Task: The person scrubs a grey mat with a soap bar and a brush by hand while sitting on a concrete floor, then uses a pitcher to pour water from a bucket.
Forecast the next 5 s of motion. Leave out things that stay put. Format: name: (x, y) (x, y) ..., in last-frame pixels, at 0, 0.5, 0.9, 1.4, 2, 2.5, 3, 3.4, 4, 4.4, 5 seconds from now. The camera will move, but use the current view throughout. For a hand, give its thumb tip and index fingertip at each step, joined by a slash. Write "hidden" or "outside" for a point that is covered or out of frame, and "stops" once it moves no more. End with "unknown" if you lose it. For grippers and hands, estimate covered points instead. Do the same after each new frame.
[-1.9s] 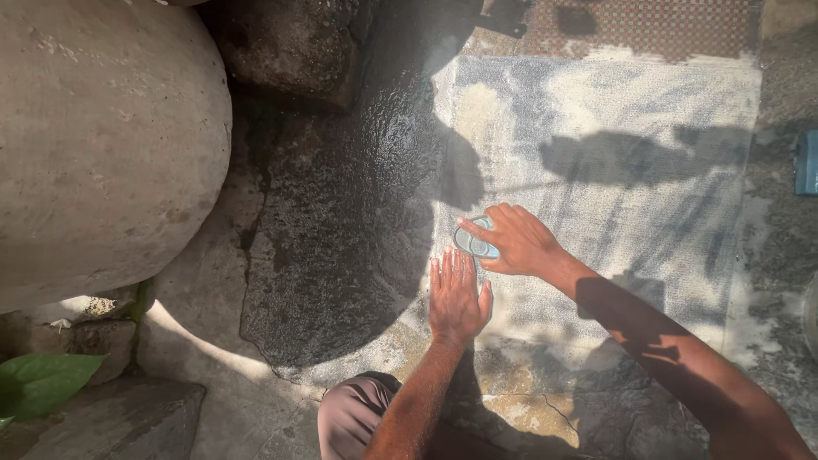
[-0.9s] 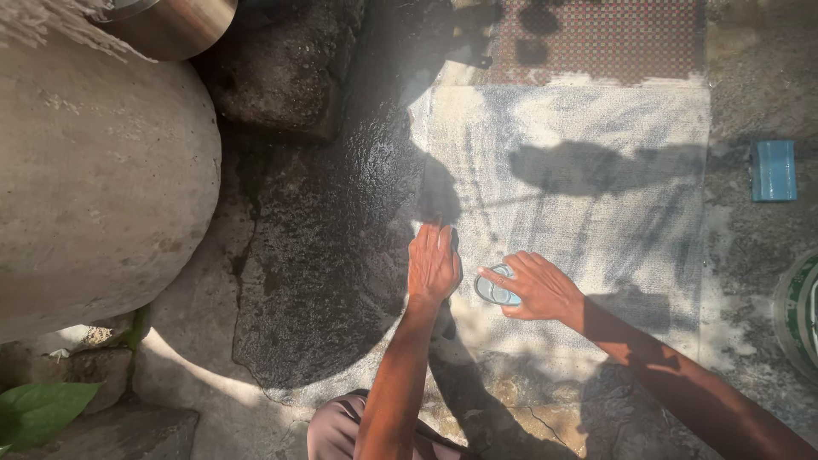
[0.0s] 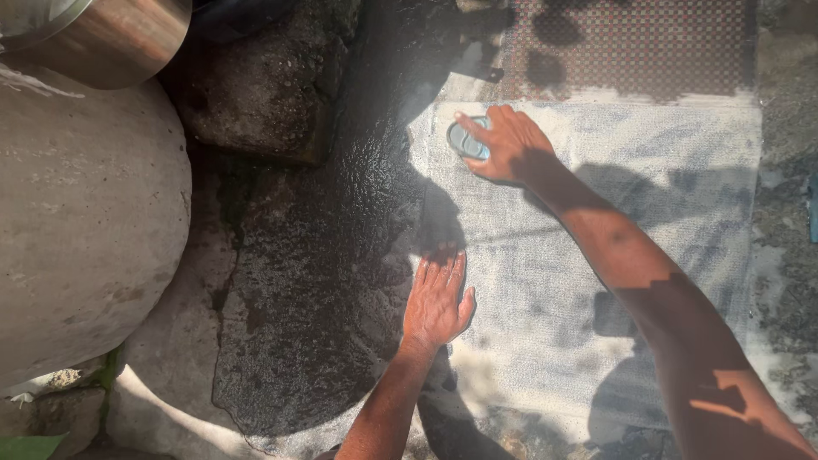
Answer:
oval blue-grey scrub brush: (478, 138) (507, 109) (531, 102) (567, 135) (531, 116) (510, 250) (522, 246) (522, 248) (470, 205) (458, 106) (448, 99)
left hand: (470, 288)/(456, 250) (470, 288)/(457, 250) (472, 288)/(458, 250) (472, 291)/(458, 254) (473, 285)/(459, 248) (473, 287)/(460, 250) (484, 293)/(457, 245) (549, 289)/(545, 225) (495, 216)/(481, 167) (482, 131)/(460, 83) (470, 121)/(458, 74)
right hand: (469, 160)/(461, 116) (491, 128)/(512, 80) (504, 112)/(545, 77) (534, 161)/(548, 114) (516, 145)/(518, 97) (498, 274)/(493, 224) (586, 263)/(610, 224) (579, 264)/(603, 224) stops

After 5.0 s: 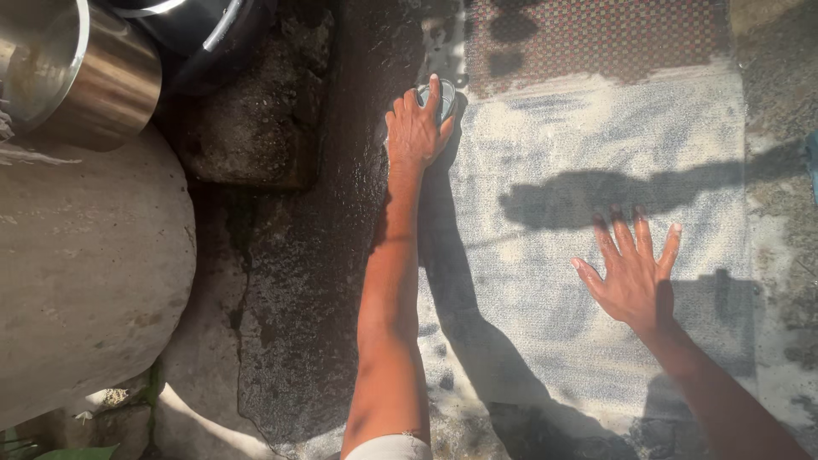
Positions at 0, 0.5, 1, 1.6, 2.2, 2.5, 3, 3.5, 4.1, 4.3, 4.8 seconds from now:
oval blue-grey scrub brush: (428, 107) (447, 191) (454, 96) (486, 100) (507, 163) (526, 86) (524, 153) (539, 82) (596, 96) (608, 75) (645, 98)
left hand: (452, 126)/(433, 82) (467, 204)/(452, 159) (482, 111)/(459, 73) (509, 119)/(494, 73) (526, 186)/(516, 140) (544, 108)/(532, 58) (548, 167)/(529, 125) (561, 102)/(548, 52) (615, 120)/(616, 67) (626, 103)/(627, 49) (660, 127)/(671, 73)
right hand: (573, 262)/(596, 218) (547, 177)/(567, 131) (554, 158)/(577, 113) (553, 156)/(574, 114) (565, 157)/(581, 122) (578, 160)/(587, 117) (587, 166)/(594, 122) (639, 152)/(671, 109) (648, 154)/(674, 113) (662, 155)/(686, 112) (689, 155)/(723, 117)

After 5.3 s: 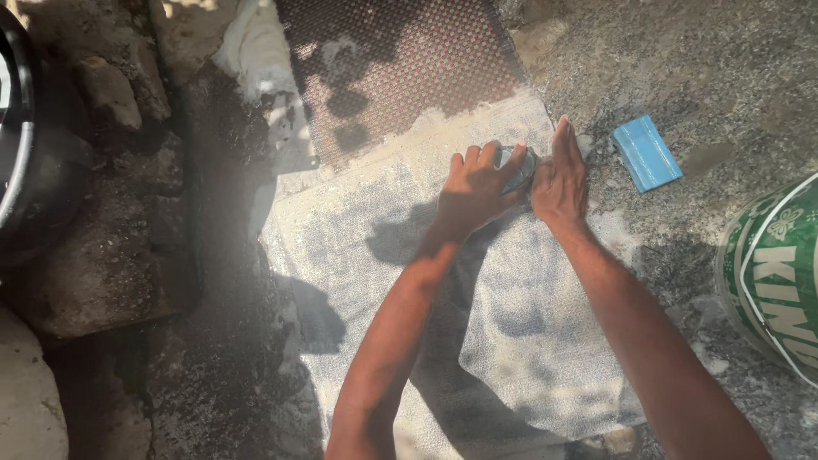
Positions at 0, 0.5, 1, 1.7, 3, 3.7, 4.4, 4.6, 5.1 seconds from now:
oval blue-grey scrub brush: (502, 171) (510, 158) (300, 308) (302, 343) (251, 427) (255, 439) stops
left hand: (519, 194)/(523, 146) (523, 183)/(522, 131) (335, 297)/(288, 281) (332, 335)/(284, 317) (273, 412)/(231, 402) (423, 444)/(401, 389) (397, 410)/(365, 369) (396, 411)/(363, 370) (494, 375)/(455, 342)
right hand: (548, 161)/(569, 119) (543, 167)/(558, 126) (517, 169)/(519, 135) (516, 168)/(517, 136) (313, 436)/(311, 393) (511, 385)/(529, 341) (473, 264)/(504, 254) (387, 348)/(379, 308) (556, 372)/(577, 332)

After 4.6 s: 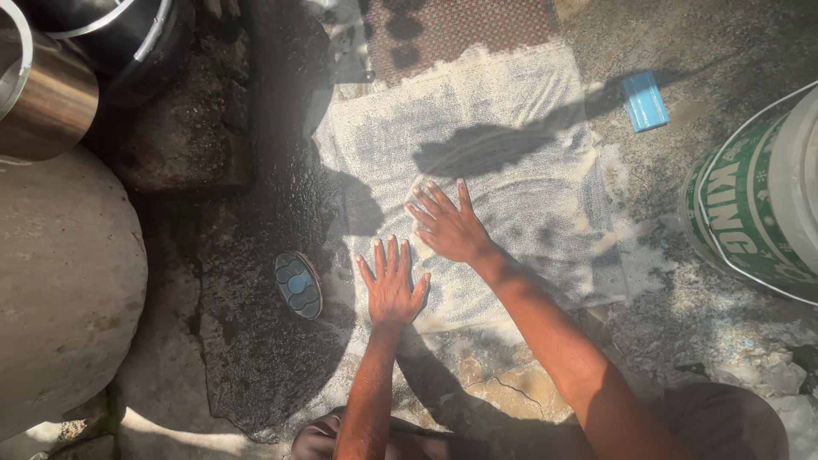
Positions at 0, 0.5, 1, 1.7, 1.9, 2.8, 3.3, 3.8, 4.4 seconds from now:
left hand: (427, 275)/(401, 242) (510, 252)/(481, 228) (414, 293)/(393, 262) (414, 296)/(402, 265) (415, 296)/(402, 264) (411, 297)/(397, 265) (478, 228)/(464, 193) (469, 135)/(457, 101) (501, 112)/(484, 81)
right hand: (423, 228)/(419, 198) (558, 260)/(578, 228) (546, 259)/(571, 229) (585, 268)/(607, 239) (510, 283)/(522, 251) (512, 191)/(531, 163) (520, 227)/(543, 193) (522, 230)/(545, 196) (525, 234)/(549, 198)

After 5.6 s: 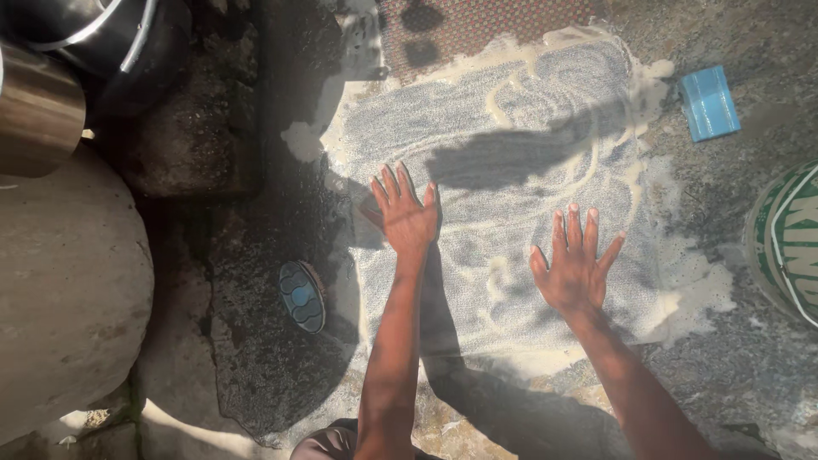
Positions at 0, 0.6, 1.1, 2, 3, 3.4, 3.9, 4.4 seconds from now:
left hand: (444, 186)/(412, 161) (410, 253)/(385, 217) (404, 254)/(382, 225) (396, 258)/(355, 220) (496, 341)/(486, 303) (424, 304)/(391, 277) (433, 307)/(403, 276) (434, 308)/(407, 277)
right hand: (536, 250)/(562, 214) (513, 170)/(552, 132) (438, 120)/(447, 85) (420, 306)/(421, 280) (534, 325)/(540, 289) (513, 303)/(545, 277) (565, 248)/(606, 223) (543, 200)/(562, 167)

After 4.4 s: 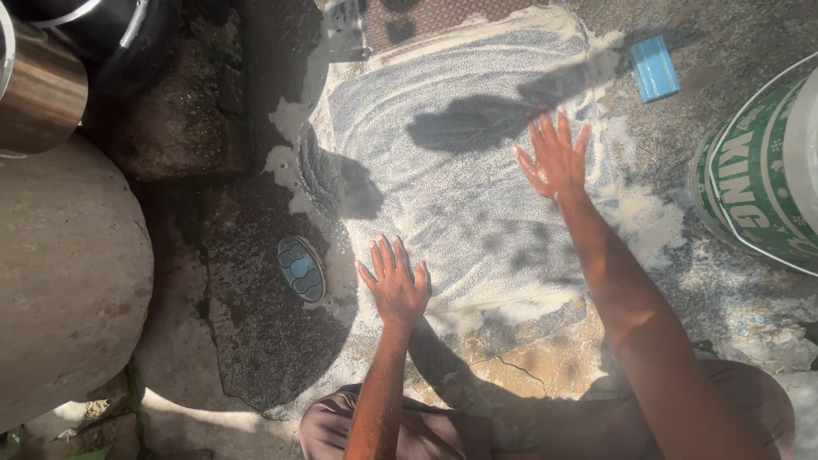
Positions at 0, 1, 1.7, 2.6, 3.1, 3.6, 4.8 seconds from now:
left hand: (421, 265)/(393, 239) (599, 57)/(596, 19) (554, 57)/(550, 25) (467, 186)/(462, 149) (479, 187)/(481, 151) (488, 211)/(480, 178) (418, 291)/(384, 274)
right hand: (509, 155)/(523, 125) (553, 176)/(570, 136) (544, 170)/(568, 134) (540, 167)/(562, 132) (538, 173)/(562, 137) (539, 174)/(559, 139) (555, 254)/(575, 219)

